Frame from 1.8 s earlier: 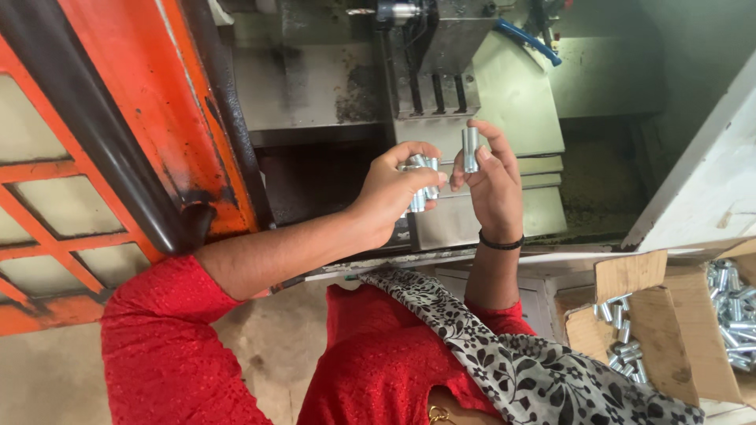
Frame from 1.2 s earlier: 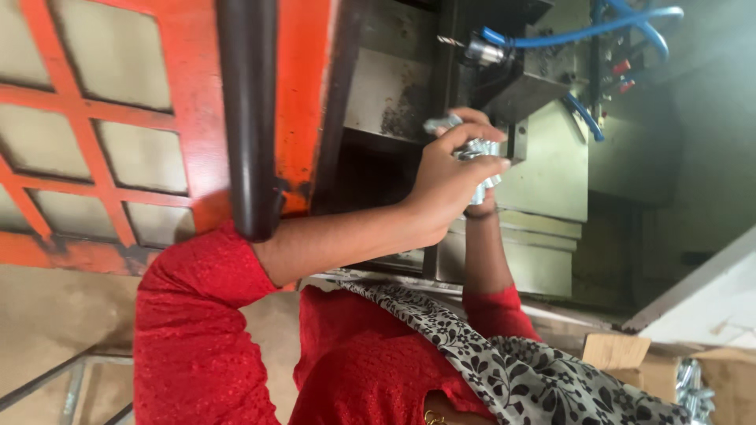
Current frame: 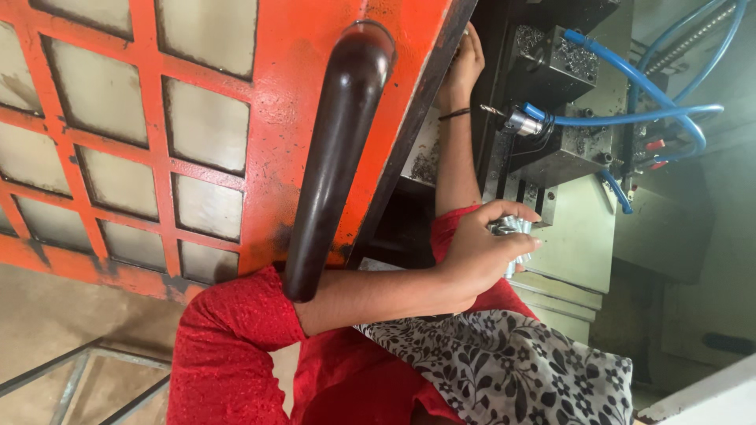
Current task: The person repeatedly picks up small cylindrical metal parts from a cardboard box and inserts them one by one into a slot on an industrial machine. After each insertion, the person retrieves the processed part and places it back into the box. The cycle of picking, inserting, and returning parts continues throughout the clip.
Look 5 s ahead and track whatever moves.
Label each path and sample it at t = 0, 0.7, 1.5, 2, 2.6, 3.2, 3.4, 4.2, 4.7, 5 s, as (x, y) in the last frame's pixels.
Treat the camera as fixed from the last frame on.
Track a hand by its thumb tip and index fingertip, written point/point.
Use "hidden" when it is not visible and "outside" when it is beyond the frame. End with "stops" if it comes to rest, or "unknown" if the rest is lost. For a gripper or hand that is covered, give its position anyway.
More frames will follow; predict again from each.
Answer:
bunch of small silver metal cylinders: (512, 237) (512, 248) (506, 241) (471, 246) (450, 268) (457, 268) (471, 270) (482, 260) stops
left hand: (536, 245)/(536, 224) (534, 255)/(533, 234) (528, 243)/(527, 221) (490, 243)/(490, 219) (469, 262)/(473, 243) (475, 264)/(480, 244) (490, 269)/(493, 248) (498, 261)/(499, 238) stops
right hand: (468, 21)/(461, 4) (457, 15)/outside (427, 119)/(421, 81) (507, 246)/(515, 220) outside outside (566, 363)/(598, 331) (468, 287)/(508, 245) (498, 276)/(518, 257) (508, 271)/(530, 266)

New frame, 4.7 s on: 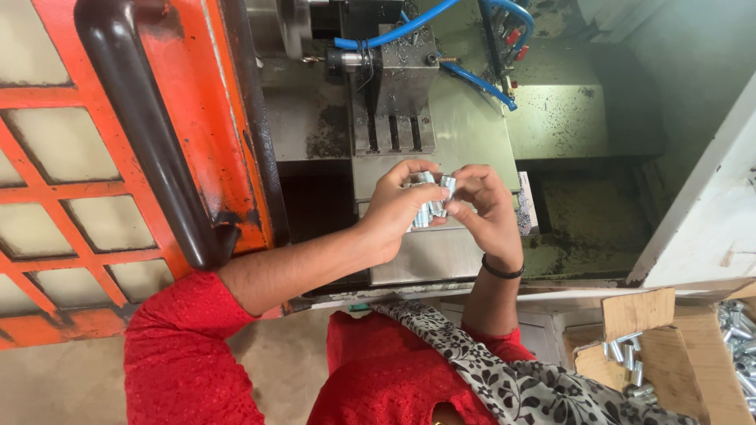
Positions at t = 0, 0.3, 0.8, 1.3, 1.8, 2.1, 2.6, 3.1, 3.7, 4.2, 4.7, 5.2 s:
bunch of small silver metal cylinders: (424, 198) (423, 196) (428, 203) (426, 204) (425, 203) (426, 204) (427, 202) (431, 175) (429, 167) (423, 164) (423, 173) (425, 180)
small silver metal cylinder: (446, 189) (456, 190) (498, 184) (479, 198) (463, 192) (462, 191) (461, 185) (349, 106) outside outside outside outside
left hand: (443, 192)/(437, 173) (444, 187)/(438, 167) (447, 195)/(443, 175) (446, 197)/(441, 178) (447, 196)/(440, 176) (449, 198)/(441, 178) (445, 192)/(439, 174) (443, 163)/(437, 142) (439, 152)/(434, 137) (433, 149)/(427, 135) (432, 157)/(427, 142) (435, 165)/(430, 152)
right hand: (449, 203)/(460, 177) (457, 195)/(475, 181) (506, 178)/(496, 160) (474, 193)/(464, 192) (448, 202)/(450, 189) (447, 200)/(448, 188) (452, 196)/(453, 176) (356, 109)/(354, 99) outside outside outside outside

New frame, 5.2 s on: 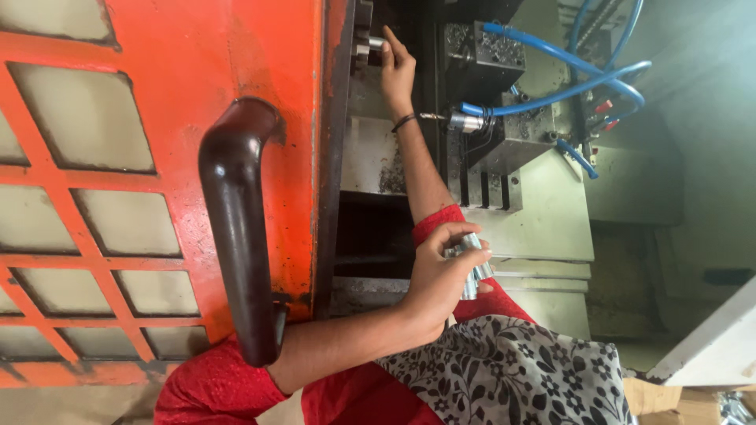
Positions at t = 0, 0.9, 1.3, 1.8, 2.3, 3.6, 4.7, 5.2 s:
bunch of small silver metal cylinders: (471, 263) (463, 255) (441, 275) (428, 283) (422, 288) (486, 288) (486, 299) (483, 302)
small silver metal cylinder: (377, 44) (402, 55) stops
small silver metal cylinder: hidden hidden hidden hidden hidden (511, 274) (527, 277) (527, 277)
left hand: (486, 253)/(479, 233) (477, 244)/(474, 222) (458, 255)/(458, 232) (447, 266)/(448, 245) (443, 271)/(446, 250) (519, 275)/(509, 253) (519, 279)/(510, 261) (516, 280)/(510, 267)
right hand: (379, 22)/(382, 2) (375, 60)/(381, 43) (546, 274)/(550, 258) unknown

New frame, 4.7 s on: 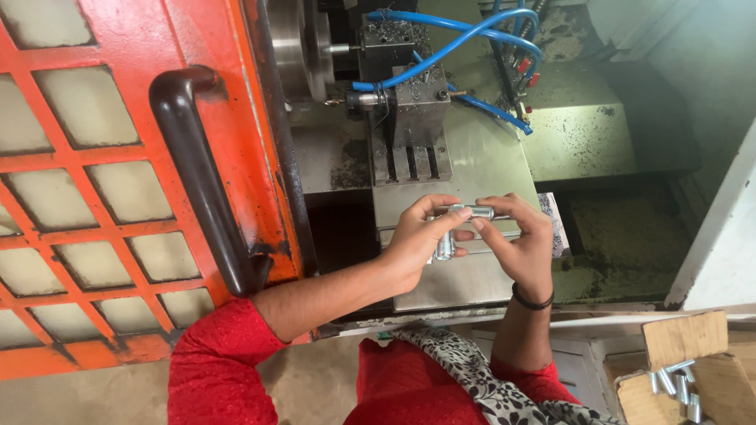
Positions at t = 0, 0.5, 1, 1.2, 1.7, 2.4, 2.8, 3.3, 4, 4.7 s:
bunch of small silver metal cylinders: (443, 240) (440, 242) (438, 237) (439, 238) (438, 214) (447, 191) (451, 194) (453, 200) (457, 208) (423, 215)
small silver metal cylinder: (338, 48) (338, 48) (338, 48) (338, 48) (338, 48) (342, 62) (344, 70) hidden hidden hidden
small silver metal cylinder: (475, 213) (481, 214) (497, 216) (495, 219) (477, 191) (344, 45) (348, 42) (340, 42) (338, 43) (338, 51)
left hand: (463, 212)/(461, 204) (461, 215)/(461, 209) (451, 218)/(450, 205) (450, 216)/(447, 202) (447, 198)/(445, 182) (454, 168)/(450, 166) (458, 171)/(456, 170) (464, 178)/(462, 176) (468, 190)/(464, 185) (431, 184)/(431, 176)
right hand: (478, 221)/(483, 204) (477, 222)/(475, 206) (492, 222)/(493, 206) (489, 225)/(490, 208) (485, 196)/(476, 179) (360, 35)/(354, 37) (369, 37)/(362, 35) (348, 25)/(336, 25) (342, 32)/(345, 11) (378, 152)/(372, 137)

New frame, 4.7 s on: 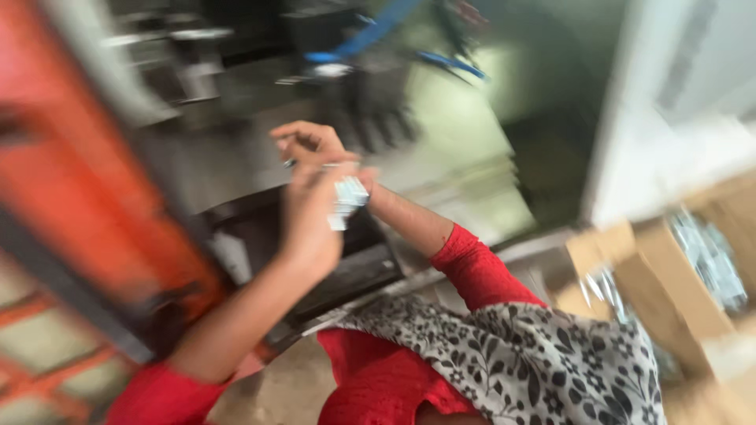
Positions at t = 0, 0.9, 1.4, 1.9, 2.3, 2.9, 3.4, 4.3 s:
bunch of small silver metal cylinders: (347, 198) (348, 234) (379, 227) (387, 199) (393, 207) (392, 208) (382, 195) (389, 190)
small silver metal cylinder: hidden hidden hidden hidden (423, 184) (442, 180) (417, 192) (428, 223)
left hand: (347, 165)/(346, 157) (358, 204)/(356, 196) (389, 203)/(385, 188) (402, 185)/(390, 154) (402, 184)/(401, 168) (395, 179)/(400, 171) (377, 170)/(384, 159) (382, 167)/(393, 158)

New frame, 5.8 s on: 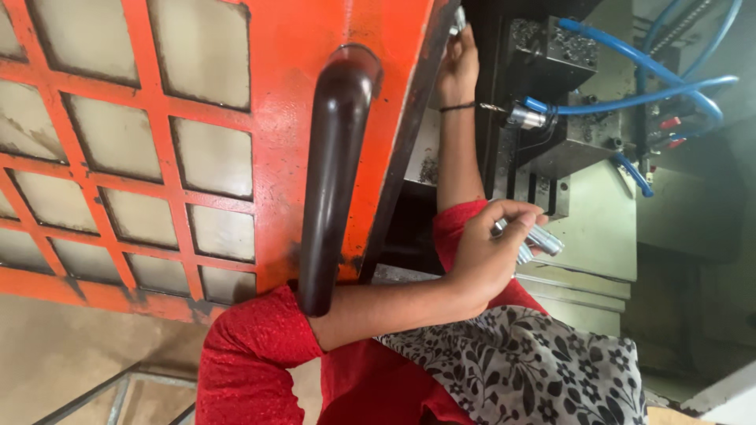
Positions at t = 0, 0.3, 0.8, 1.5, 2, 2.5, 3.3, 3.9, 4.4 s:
bunch of small silver metal cylinders: (528, 238) (530, 241) (530, 242) (531, 250) (525, 265) (517, 242) (467, 251) (424, 232) (412, 208)
small silver metal cylinder: (457, 20) (477, 16) (489, 16) (463, 25) (446, 31) (446, 33) hidden hidden hidden
left hand: (530, 217)/(539, 216) (531, 219)/(540, 219) (531, 221)/(539, 221) (533, 230)/(541, 232) (529, 243)/(536, 247) (522, 217)/(530, 216) (480, 225)/(484, 219) (434, 207)/(441, 205) (435, 197)/(435, 189)
right hand: (470, 16)/(458, 6) (496, 12)/outside (492, 13)/outside (460, 7)/(441, 17) (450, 15)/outside (438, 47)/(447, 25) outside unknown

